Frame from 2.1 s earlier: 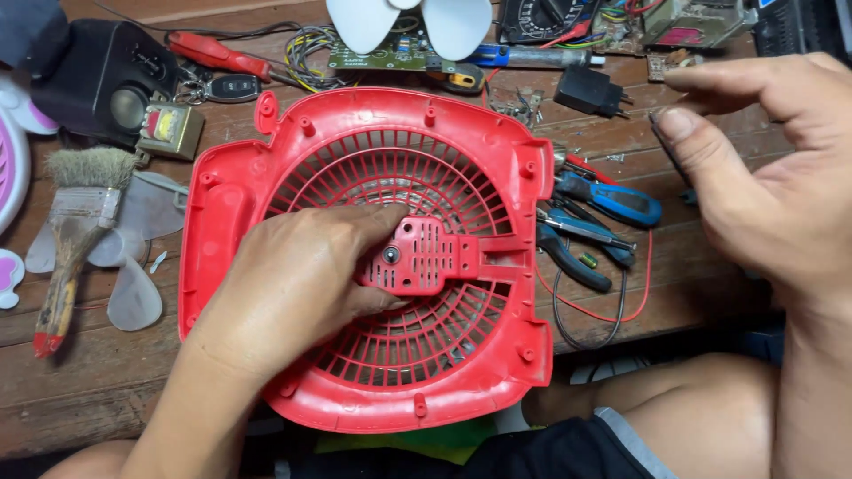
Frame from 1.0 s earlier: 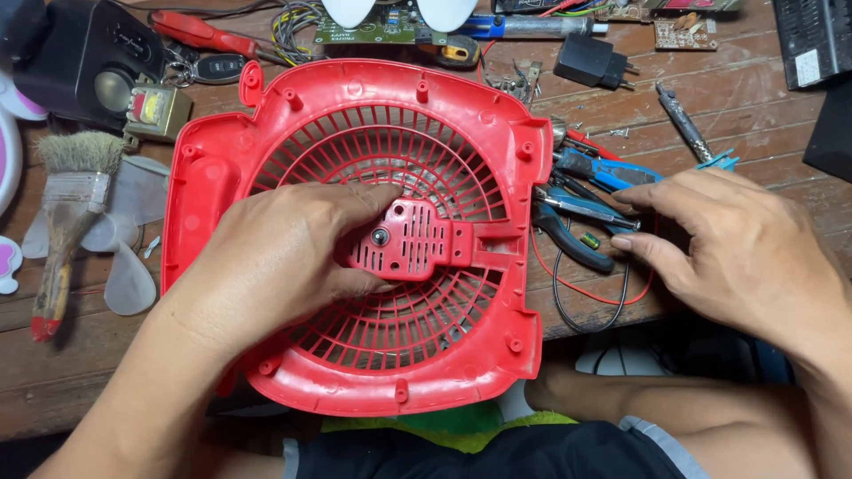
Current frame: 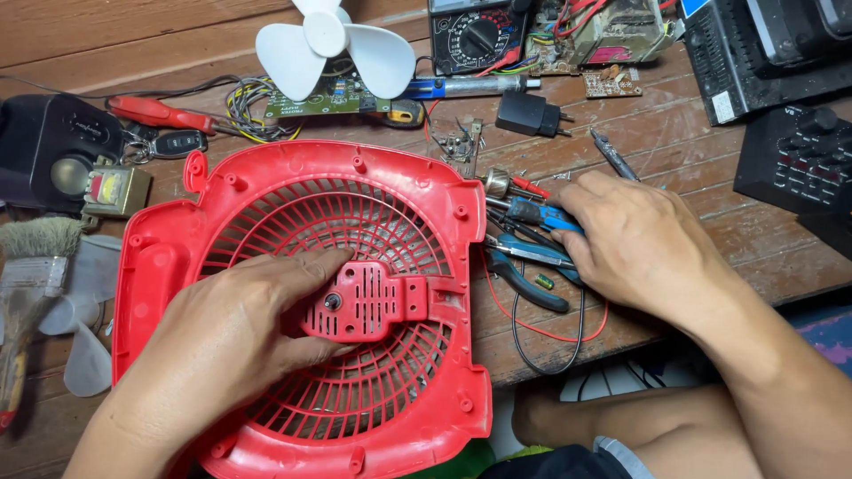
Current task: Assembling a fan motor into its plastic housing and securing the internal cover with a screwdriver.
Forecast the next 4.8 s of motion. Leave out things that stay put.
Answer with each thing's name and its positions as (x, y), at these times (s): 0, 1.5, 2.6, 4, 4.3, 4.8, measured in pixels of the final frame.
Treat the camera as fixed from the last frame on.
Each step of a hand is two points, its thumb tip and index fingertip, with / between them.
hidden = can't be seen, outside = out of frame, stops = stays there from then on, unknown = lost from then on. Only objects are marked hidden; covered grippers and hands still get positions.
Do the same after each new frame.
bright blue handled cutters: (549, 217) (550, 248) stops
small silver screw: hidden hidden (541, 171) hidden hidden (343, 274)
left hand: (342, 353)/(349, 250) (340, 352)/(344, 250) (340, 354)/(340, 261) (343, 341)/(339, 267) (347, 354)/(336, 274) (346, 345)/(335, 274)
right hand: (563, 236)/(562, 206) (555, 217)/(562, 203) (564, 183)/(575, 181) (330, 284)/(330, 292) (347, 291)/(326, 291) (366, 291)/(342, 288)

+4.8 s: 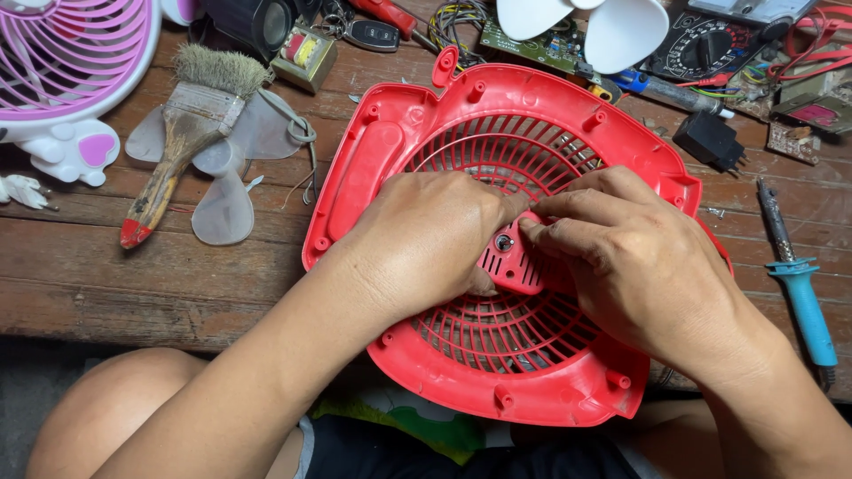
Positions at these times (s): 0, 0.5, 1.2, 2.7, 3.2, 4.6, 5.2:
bright blue handled cutters: (688, 272) (688, 272) (669, 252) (698, 272) (715, 238) (667, 327) (667, 327)
dark teal handled pliers: (663, 295) (663, 295) (663, 295) (663, 295) (694, 262) (653, 307) (653, 307)
left hand: (491, 289)/(509, 219) (480, 288)/(495, 228) (498, 291)/(528, 197) (497, 292)/(532, 199) (497, 293)/(529, 199) (500, 296)/(519, 206) (489, 292)/(520, 205)
right hand: (554, 245)/(529, 233) (755, 177)/(752, 159) (670, 300)/(714, 281) (706, 243)/(736, 233) (735, 267)/(728, 232) (698, 226)/(698, 222) (665, 222)/(694, 222)

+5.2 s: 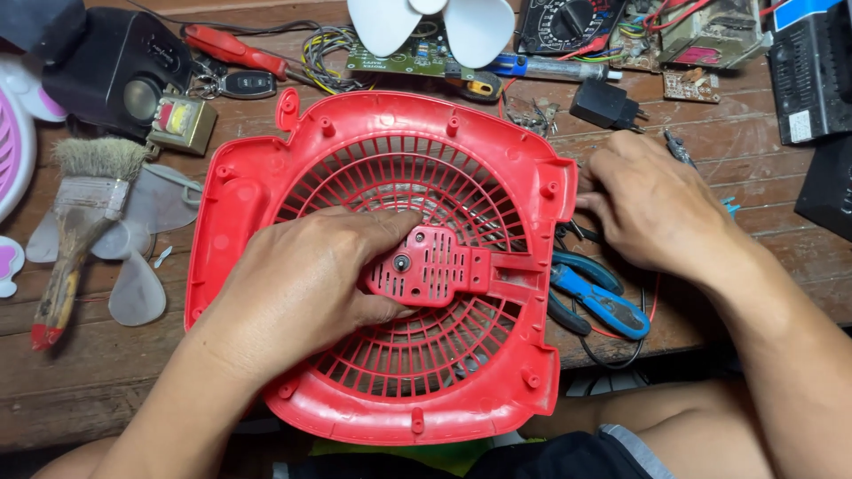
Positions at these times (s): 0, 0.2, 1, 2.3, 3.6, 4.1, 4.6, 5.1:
left hand: (398, 314)/(412, 221) (400, 318)/(407, 231) (404, 302)/(395, 245) (418, 297)/(394, 251) (392, 309)/(392, 243) (393, 304)/(395, 239) (391, 311)/(393, 243) (418, 302)/(389, 248)
right hand: (579, 198)/(606, 191) (632, 172)/(638, 164) (407, 307)/(405, 303) (411, 298)/(414, 295) (441, 289)/(441, 262) (433, 296)/(433, 252) (451, 281)/(455, 235) (441, 310)/(436, 219)

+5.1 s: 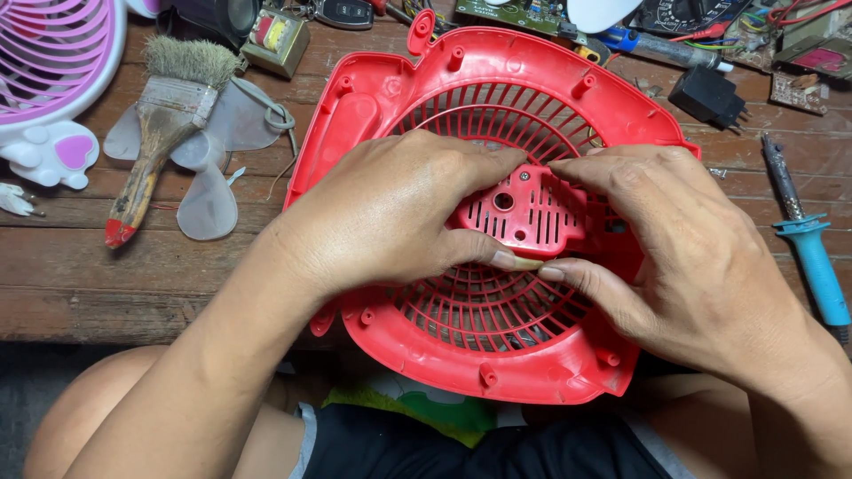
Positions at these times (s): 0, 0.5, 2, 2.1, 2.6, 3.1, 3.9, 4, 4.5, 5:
red slotted motor cover: (530, 210) (522, 212) (552, 195) (544, 201) (522, 217) (505, 221) (495, 222) (496, 223) (556, 173) (626, 132)
left hand: (516, 259)/(492, 200) (509, 251)/(506, 189) (428, 91)/outside (429, 96)/outside (431, 109)/outside (433, 118)/(383, 14) (438, 116)/(386, 16) (435, 119)/(383, 19) (422, 161)/(429, 95) (488, 242)/(486, 190)
right hand: (545, 269)/(559, 174) (549, 258)/(545, 187) (562, 255)/(585, 135) (553, 260)/(573, 142) (528, 274)/(539, 163) (511, 275)/(522, 170) (502, 277)/(506, 169) (502, 276)/(505, 169) (558, 235)/(593, 120) (600, 189)/(684, 69)

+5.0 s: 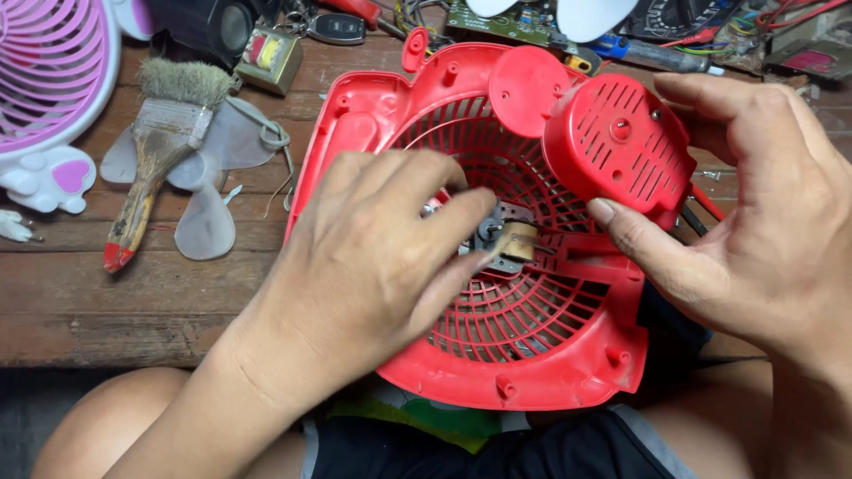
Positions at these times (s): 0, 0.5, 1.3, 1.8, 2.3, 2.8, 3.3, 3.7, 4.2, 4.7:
red slotted motor cover: (616, 144) (670, 129) (636, 154) (625, 159) (632, 154) (628, 152) (616, 151) (609, 155) (575, 156) (579, 150)
left hand: (483, 256)/(479, 206) (542, 285)/(548, 263) (533, 264)/(535, 252) (527, 264)/(531, 256) (452, 210)/(490, 158) (385, 122)/outside (427, 245)/(432, 258) (436, 256)/(434, 253) (434, 255)/(438, 241) (436, 260)/(431, 256)
right hand: (594, 200)/(671, 82) (640, 193)/(733, 68) (612, 217)/(678, 99) (597, 221)/(666, 101) (602, 212)/(679, 97) (601, 209)/(676, 86) (600, 209)/(665, 89) (592, 214)/(653, 95) (558, 209)/(615, 105) (562, 200)/(614, 101)

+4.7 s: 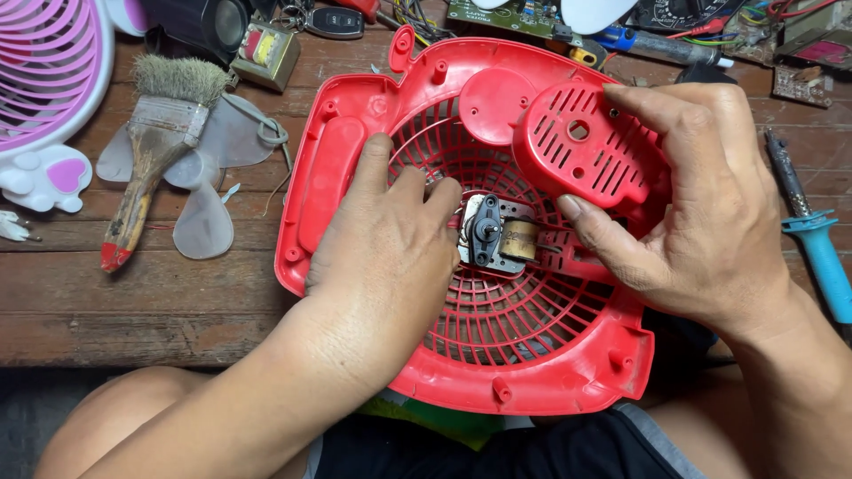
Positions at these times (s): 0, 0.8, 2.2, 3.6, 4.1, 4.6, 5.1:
red slotted motor cover: (586, 144) (587, 145) (707, 130) (704, 217) (706, 215) (791, 185) (812, 185)
left hand: (437, 257)/(433, 253) (433, 250)/(432, 247) (436, 224)/(439, 243) (472, 221)/(463, 182) (474, 231)/(463, 186) stops
right hand: (567, 196)/(623, 92) (570, 197)/(626, 91) (681, 191)/(795, 61) (679, 262)/(738, 188) (682, 253)/(729, 181) (797, 211)/(820, 164) (851, 231)/outside

